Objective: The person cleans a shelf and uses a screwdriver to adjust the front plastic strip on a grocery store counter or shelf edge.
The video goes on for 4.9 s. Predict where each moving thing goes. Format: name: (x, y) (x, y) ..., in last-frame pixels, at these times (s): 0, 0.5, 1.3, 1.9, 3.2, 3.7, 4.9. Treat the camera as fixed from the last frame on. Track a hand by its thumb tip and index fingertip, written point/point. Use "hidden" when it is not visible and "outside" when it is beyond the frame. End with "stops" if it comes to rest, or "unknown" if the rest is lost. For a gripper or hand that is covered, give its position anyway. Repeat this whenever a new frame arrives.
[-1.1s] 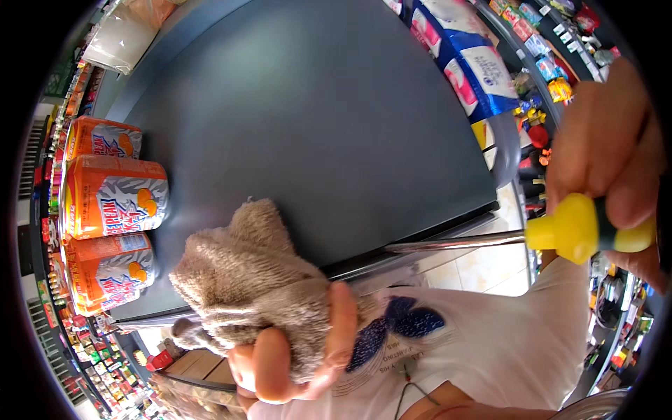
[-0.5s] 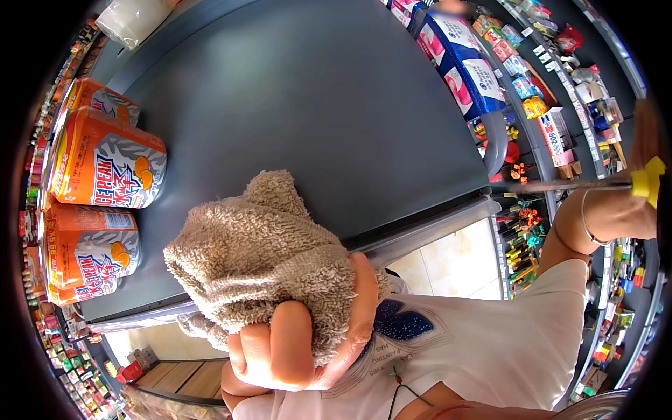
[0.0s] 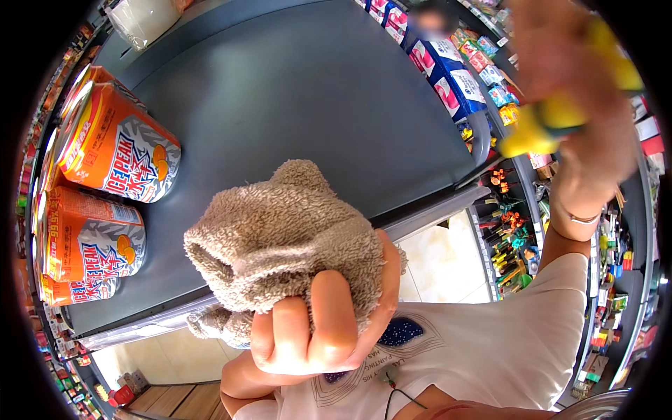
beige terry cloth: (281, 247) (325, 200) (343, 186) (351, 197) (339, 213) (342, 213) (342, 208)
yellow and green screwdriver: (546, 122) (511, 34) (509, 35) (573, 96) (527, 82) (596, 142) (566, 97)
left hand: (339, 267)/(372, 247) (376, 242)/(413, 202) (398, 202)/(413, 192) (390, 228)/(433, 198) (391, 233)/(427, 214) (393, 227)/(429, 213) (379, 228)/(420, 212)
right hand: (492, 107)/(496, 91) (480, 84)/(506, 76) (475, 59)/(500, 72) (509, 50)/(531, 43) (486, 117)/(527, 112) (587, 131)/(606, 115) (511, 120)/(549, 117)

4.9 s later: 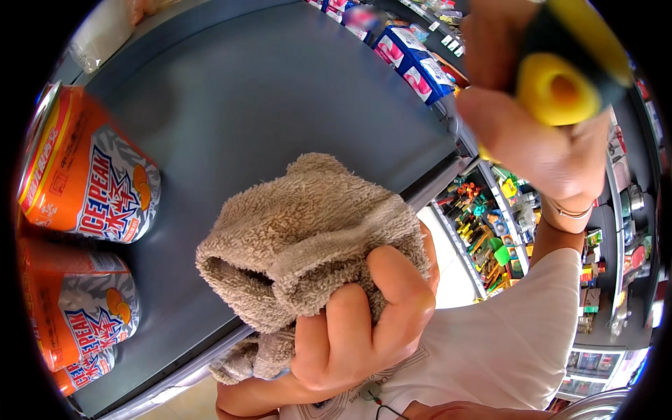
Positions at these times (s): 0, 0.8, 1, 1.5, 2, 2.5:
beige terry cloth: (308, 244) (313, 238) (303, 242) (308, 240) (313, 197) (429, 230)
yellow and green screwdriver: (556, 79) (565, 72) (502, 53) (523, 44) (488, 180) (475, 187)
left hand: (355, 255)/(397, 228) (367, 251)/(411, 222) (357, 254)/(401, 221) (358, 260)/(404, 225) (393, 263)/(420, 190) (456, 154)/(425, 118)

